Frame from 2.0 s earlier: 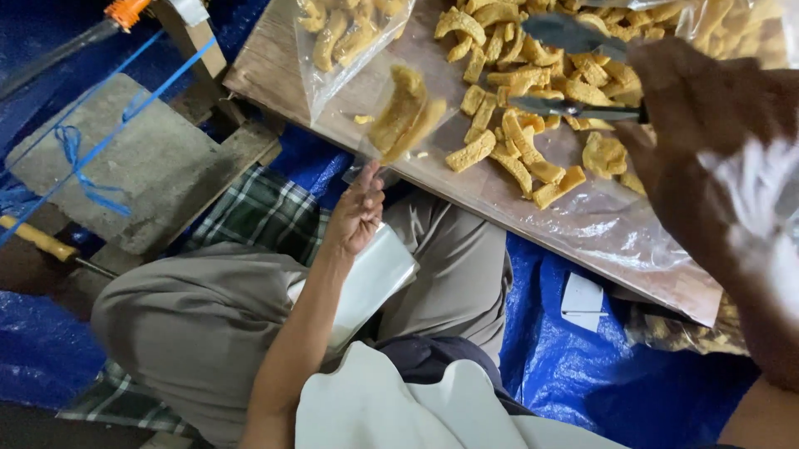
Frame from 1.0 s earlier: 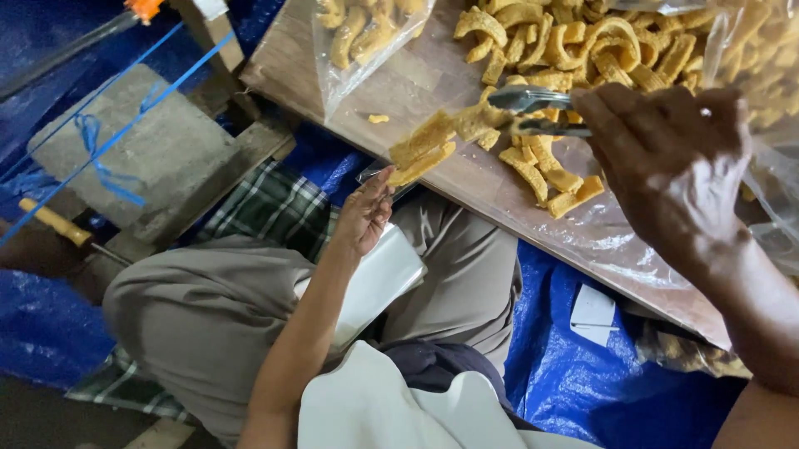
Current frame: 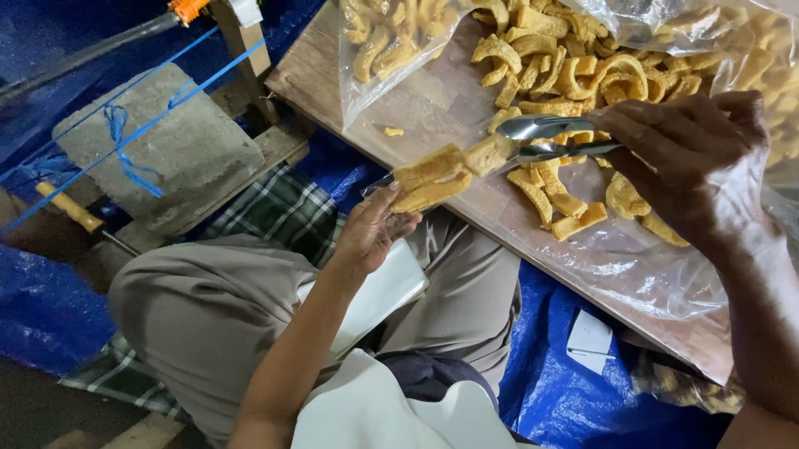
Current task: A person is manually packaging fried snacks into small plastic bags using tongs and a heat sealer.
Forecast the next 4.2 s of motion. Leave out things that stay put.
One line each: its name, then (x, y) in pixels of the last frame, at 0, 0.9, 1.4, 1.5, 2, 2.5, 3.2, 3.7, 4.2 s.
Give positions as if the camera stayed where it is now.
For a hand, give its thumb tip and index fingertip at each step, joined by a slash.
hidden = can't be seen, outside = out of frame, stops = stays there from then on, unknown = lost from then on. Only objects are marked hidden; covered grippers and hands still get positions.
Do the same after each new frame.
metal tongs: (568, 137) (601, 238) (582, 216) (597, 200) (570, 175) (565, 174) (452, 265) (542, 192) (533, 176)
small clear plastic snack bag: (434, 177) (419, 159) (434, 171) (431, 174) (437, 199) (416, 198) (392, 239) (412, 170) (417, 183)
long fried snack strip: hidden hidden hidden hidden (481, 181) (462, 183) (403, 243) (435, 150) (443, 173)
short fried snack strip: hidden (520, 160) (505, 187) (500, 198) (515, 250) (515, 250) (425, 288) (489, 175) hidden
left hand: (391, 188)/(402, 191) (383, 189)/(397, 182) (396, 197)/(410, 188) (394, 198)/(407, 192) (400, 204)/(414, 202) (381, 204)/(398, 187) (358, 206)/(385, 191) (373, 193)/(389, 183) (381, 196)/(390, 176)
right hand: (605, 133)/(611, 117) (606, 238)/(629, 201) (602, 223)/(610, 204) (620, 197)/(628, 180) (608, 182)/(604, 161) (598, 177)/(612, 159) (468, 275)/(467, 273) (545, 197)/(549, 176) (555, 191)/(559, 161)

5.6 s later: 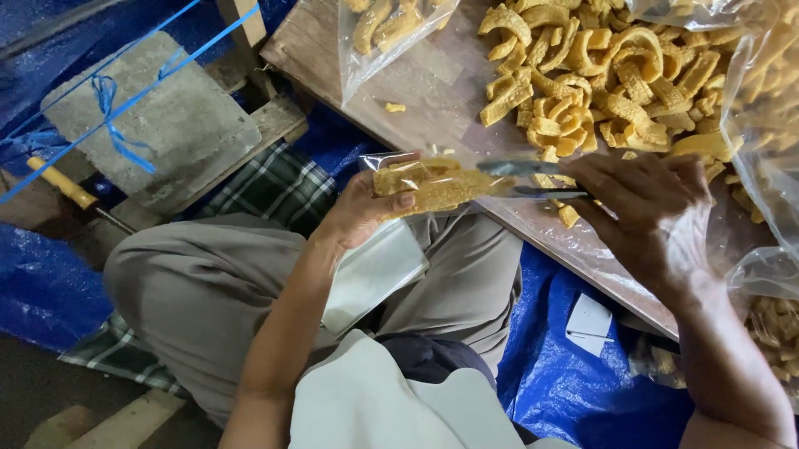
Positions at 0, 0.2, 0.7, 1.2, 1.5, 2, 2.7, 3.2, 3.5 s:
metal tongs: (539, 180) (601, 147) (475, 151) (457, 153) (447, 155) stops
small clear plastic snack bag: (431, 183) (415, 167) (394, 149) (406, 176) (354, 174) (227, 152) (35, 106) (40, 103) (40, 96)
long fried snack strip: (449, 185) (435, 160) (410, 135) (403, 166) (349, 165) (222, 142) (34, 111) (36, 94) (38, 88)
left hand: (407, 202)/(418, 166) (373, 175)/(397, 152) (310, 144)/(367, 128) (345, 163)/(373, 138) (330, 133)/(340, 120) (121, 92)/(139, 99) outside outside outside
right hand: (571, 182)/(579, 165) (596, 170)/(629, 131) (466, 164)/(503, 118) (433, 125)/(425, 131) (380, 121)/(368, 129) (246, 56)/(253, 74) (101, 71)/(79, 51) (41, 23)/(60, 34) (47, 18)/(61, 26)

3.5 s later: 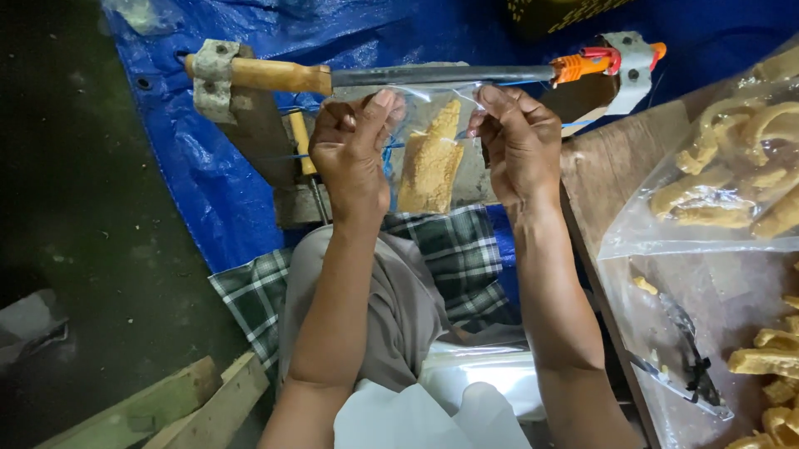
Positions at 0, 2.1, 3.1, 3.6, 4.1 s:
metal tongs: (680, 362) (680, 362) (680, 362) (680, 362) (663, 320)
small clear plastic snack bag: hidden (500, 410) (564, 422) (614, 421) (587, 288)
left hand: (381, 95)/(354, 125) (553, 436)/(560, 409) (576, 443)/(575, 430) (566, 413)/(566, 398) (572, 320)/(577, 305)
right hand: (487, 93)/(487, 100) (609, 438)/(600, 430) outside outside (687, 389)/(753, 356)

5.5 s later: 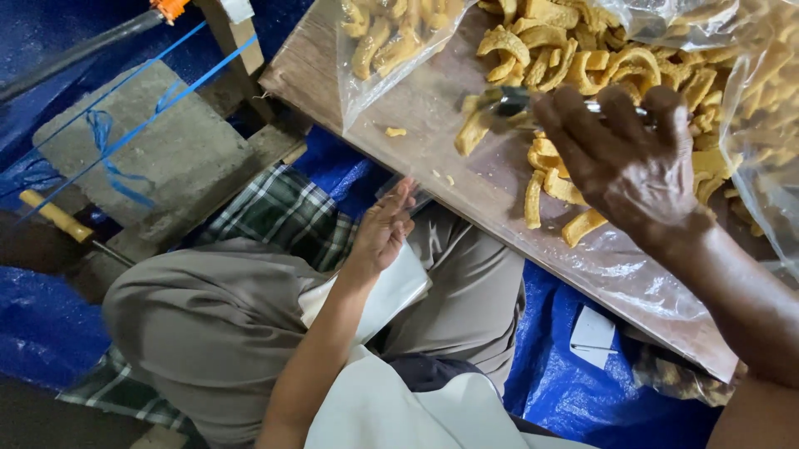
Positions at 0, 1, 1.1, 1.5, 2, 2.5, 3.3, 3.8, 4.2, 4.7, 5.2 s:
metal tongs: (524, 104) (606, 93) (594, 100) (523, 156) (562, 119) (523, 121) (492, 136) (525, 117) (496, 108) (504, 93) (549, 109)
small clear plastic snack bag: (415, 181) (422, 160) (420, 163) (431, 179) (408, 184) (402, 188) (409, 185) (392, 179) (384, 172) (393, 175) (391, 176)
curved fried snack strip: hidden (555, 84) (532, 101) (461, 175) (438, 174) (425, 183) (430, 179) (395, 194) (391, 190) (398, 185) (389, 197)
left hand: (400, 192)/(410, 184) (389, 189)/(398, 184) (388, 190)/(398, 184) (393, 197)/(408, 196) (364, 199)/(386, 170) (354, 193)/(374, 167) (387, 210)/(388, 167) (355, 198)/(378, 176) (356, 196)/(374, 177) (366, 195)/(385, 178) (350, 199)/(375, 171)
right hand: (557, 95)/(549, 81) (629, 99)/(633, 82) (632, 99)/(635, 85) (564, 143)/(568, 132) (606, 118)/(602, 100) (556, 124)/(539, 107) (544, 132)/(527, 120) (562, 110)/(550, 94) (519, 111)/(510, 98) (539, 72)/(527, 71) (554, 129)/(568, 87)

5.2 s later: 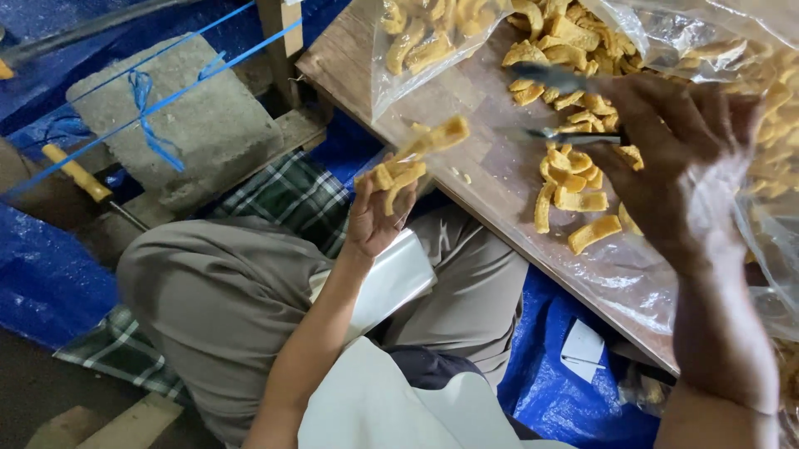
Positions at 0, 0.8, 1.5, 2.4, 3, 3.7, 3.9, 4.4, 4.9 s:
metal tongs: (568, 110) (501, 131) (464, 142) stops
small clear plastic snack bag: (406, 162) (412, 167) (269, 152) (101, 79) (84, 80) (89, 82) (214, 156) hidden hidden
left hand: (366, 179)/(391, 156) (278, 175)/(373, 136) (181, 72)/(196, 83) (29, 61)/(7, 66) outside outside (30, 65)/(30, 72) (348, 224)/(346, 224) (358, 274)/(368, 246)
right hand: (574, 127)/(593, 88) (479, 100)/(462, 131) (303, 56)/(302, 71) (144, 37)/(159, 35) (114, 12)/(120, 21) (133, 16)/(137, 23) (218, 84)/(222, 91) outside (404, 231)/(401, 230)

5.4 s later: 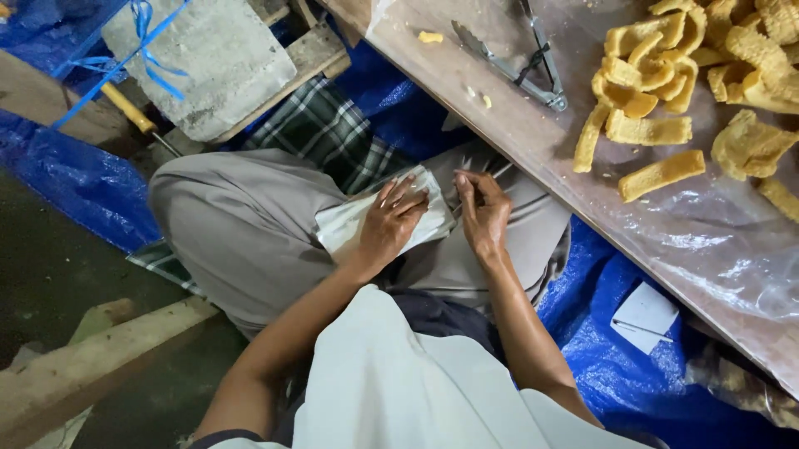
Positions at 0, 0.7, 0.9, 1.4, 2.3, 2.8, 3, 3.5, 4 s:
metal tongs: (522, 60) (522, 60) (522, 60) (521, 55) (701, 84) outside outside outside outside
small clear plastic snack bag: (393, 215) (447, 196) (433, 177) (403, 122) (493, 96) (539, 84) (558, 70) (574, 76) (587, 77)
left hand: (428, 207)/(430, 199) (398, 211)/(403, 196) (393, 198)/(399, 194) (364, 154)/(367, 149) (435, 136)/(445, 131) (490, 128)/(498, 125) (506, 117)/(522, 112) (525, 116)/(544, 110) (531, 121)/(550, 113)
right hand: (461, 177)/(453, 176) (520, 187)/(511, 194) (541, 175)/(528, 179) (503, 83)/(576, 19) (699, 93)/(727, 70) outside outside outside outside

